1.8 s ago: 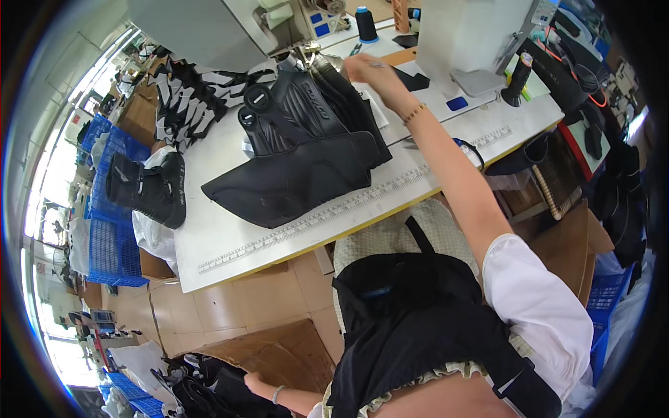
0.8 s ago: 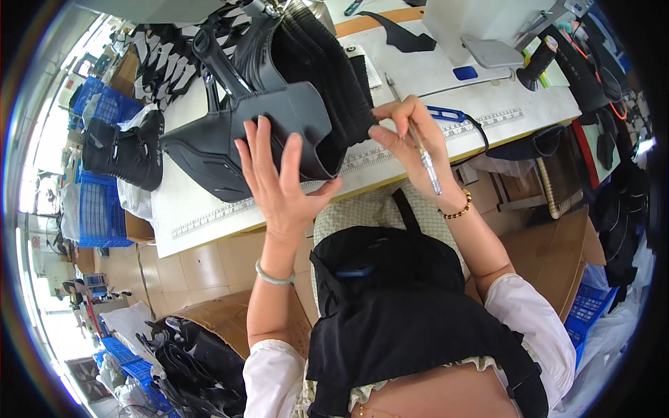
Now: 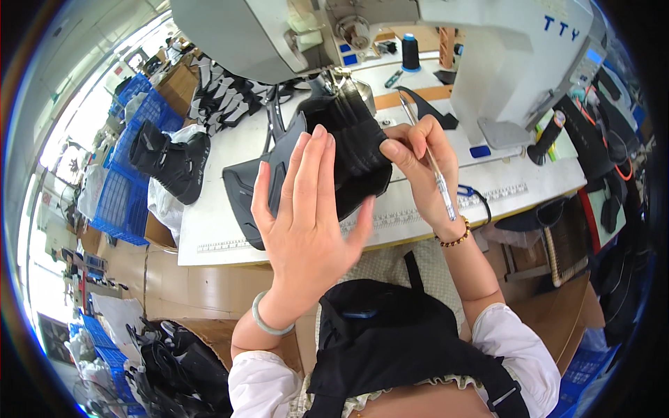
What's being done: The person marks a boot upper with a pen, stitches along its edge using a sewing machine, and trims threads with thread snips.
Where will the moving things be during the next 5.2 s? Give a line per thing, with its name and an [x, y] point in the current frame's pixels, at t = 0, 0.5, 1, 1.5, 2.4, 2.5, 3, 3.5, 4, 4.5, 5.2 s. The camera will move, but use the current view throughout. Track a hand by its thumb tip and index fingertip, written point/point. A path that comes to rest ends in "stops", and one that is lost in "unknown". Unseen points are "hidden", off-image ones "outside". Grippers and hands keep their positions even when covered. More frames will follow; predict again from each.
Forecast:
black boot upper: [324, 157] [310, 157] [309, 156] [314, 154] [300, 169] [297, 168] [298, 166] stops
clear silver marking pen: [429, 157] [413, 133] [404, 132] [409, 141] [463, 184] [454, 183] [440, 219] [425, 240] [418, 240] stops
left hand: [342, 205]/[331, 142] [338, 173]/[328, 148] [323, 195]/[308, 164] [349, 179]/[337, 151] [363, 183]/[361, 163] [364, 182]/[362, 164] [370, 182]/[369, 164] [373, 182]/[366, 161] stops
right hand: [382, 147]/[414, 151] [363, 159]/[393, 131] [356, 149]/[393, 133] [369, 158]/[401, 147] [400, 185]/[412, 164] [389, 185]/[406, 168] [387, 189]/[400, 185] [385, 199]/[394, 193] [378, 200]/[387, 194] [377, 196]/[383, 193] [373, 199]/[389, 193]

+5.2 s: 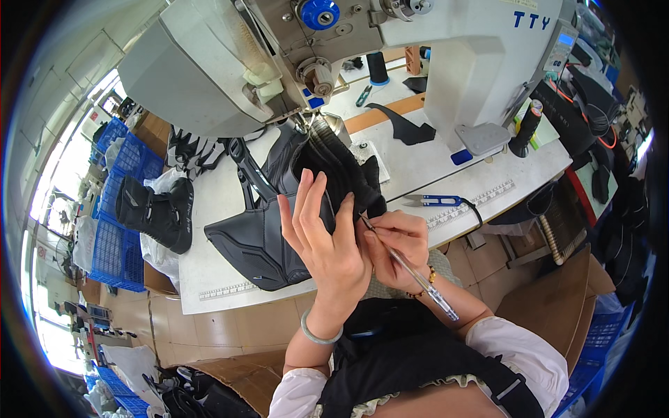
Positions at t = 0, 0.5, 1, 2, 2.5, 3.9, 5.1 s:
black boot upper: [277, 210] [276, 210] [275, 209] [306, 208] stops
clear silver marking pen: [410, 269] [412, 268] [412, 266] [468, 204] [496, 156] [495, 171] [499, 155]
right hand: [361, 234]/[376, 232] [361, 237]/[375, 232] [364, 236]/[370, 231] [470, 217]/[472, 231] [486, 177]/[484, 167] [485, 182]/[489, 179] [493, 173]/[492, 166]

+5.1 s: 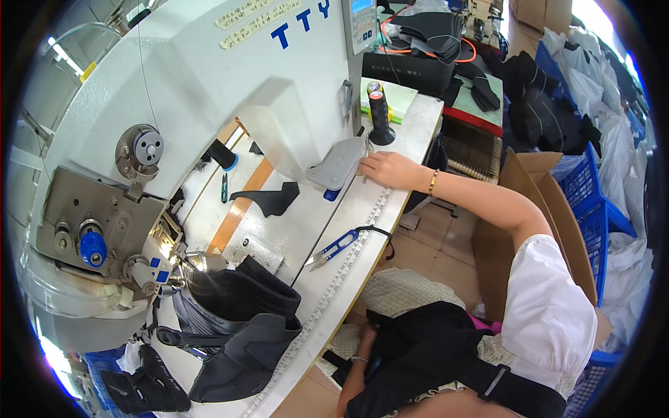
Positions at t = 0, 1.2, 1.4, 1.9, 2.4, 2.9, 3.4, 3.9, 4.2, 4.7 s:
right hand: [372, 176]/[367, 171] [364, 188]/[351, 179] [364, 195]/[350, 184] [218, 217]/[208, 219] [220, 235]/[213, 235] [210, 241]/[208, 248] [229, 266]/[230, 255] [208, 282]/[219, 282] [212, 280]/[212, 290] [215, 292]/[199, 275]

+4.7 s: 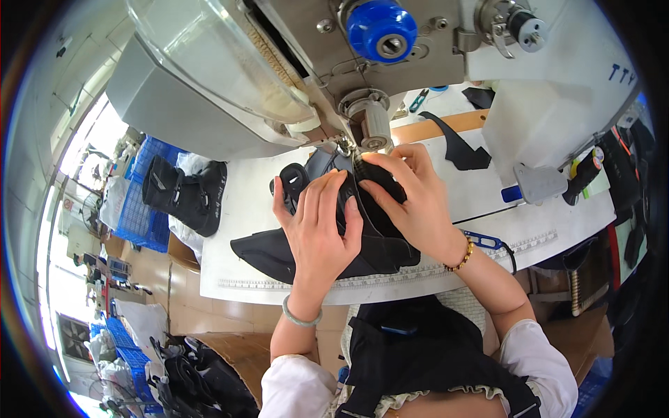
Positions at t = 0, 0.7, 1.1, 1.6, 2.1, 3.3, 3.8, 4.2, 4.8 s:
left hand: [348, 200]/[341, 177] [337, 199]/[346, 181] [335, 198]/[348, 181] [334, 204]/[355, 181] [343, 211]/[359, 179] [348, 209]/[359, 180] [348, 206]/[358, 178] [337, 213]/[358, 181] [342, 219]/[358, 192]
right hand: [370, 186]/[375, 161] [387, 222]/[385, 215] [407, 175]/[422, 177] [376, 192]/[364, 199] [375, 198]/[367, 199] [378, 196]/[366, 194] [377, 195]/[366, 193] [381, 205]/[371, 188] [376, 209]/[370, 194]

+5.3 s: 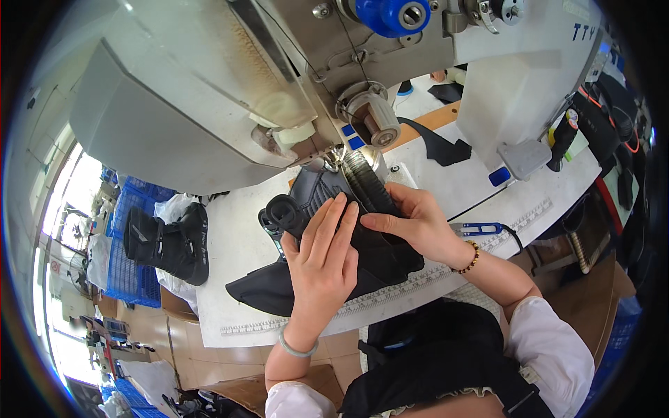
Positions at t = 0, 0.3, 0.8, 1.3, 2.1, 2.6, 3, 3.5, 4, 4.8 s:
black boot upper: [355, 238] [337, 231] [350, 240] [357, 238] [357, 242] [357, 240] [356, 240] [334, 260] [331, 269] [328, 268]
left hand: [345, 246]/[355, 210] [304, 271]/[324, 246] [349, 223]/[345, 189] [349, 224]/[345, 191] [343, 230]/[346, 194] [344, 229]/[344, 191] [352, 238]/[344, 199] [356, 291]/[360, 273] [358, 304]/[362, 272] [353, 304]/[355, 271]
right hand: [362, 223]/[368, 214] [365, 219]/[383, 218] [367, 216]/[367, 208] [375, 214]/[373, 206] [374, 236]/[367, 220] [382, 242]/[369, 223] [415, 278]/[404, 262] [414, 304]/[409, 292] [415, 307]/[412, 297] [417, 310]/[415, 304]

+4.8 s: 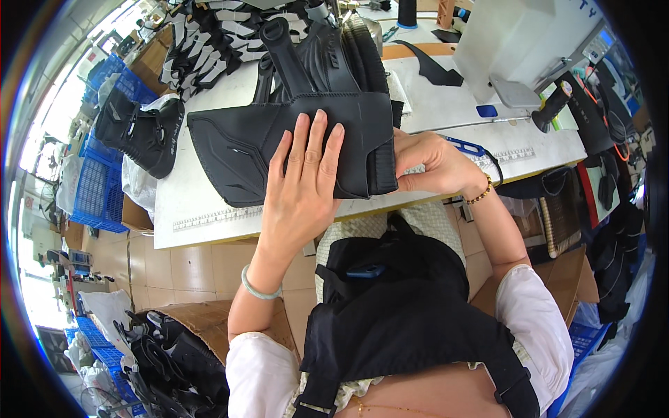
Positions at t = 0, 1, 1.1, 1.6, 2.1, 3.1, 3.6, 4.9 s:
black boot upper: [305, 123] [335, 102] [344, 96] [344, 99] [330, 96] [339, 99] stops
left hand: [323, 179]/[335, 126] [337, 99]/[338, 63] [334, 100]/[339, 69] [335, 94]/[347, 62] [337, 91]/[351, 57] [339, 85]/[349, 49] [338, 88]/[347, 51] [362, 101]/[348, 57]
right hand: [394, 194]/[393, 186] [374, 136]/[356, 107] [363, 110]/[350, 86] [359, 107]/[348, 85] [364, 111]/[355, 92] [359, 101]/[355, 90] [357, 100]/[349, 87] [359, 97]/[350, 75]

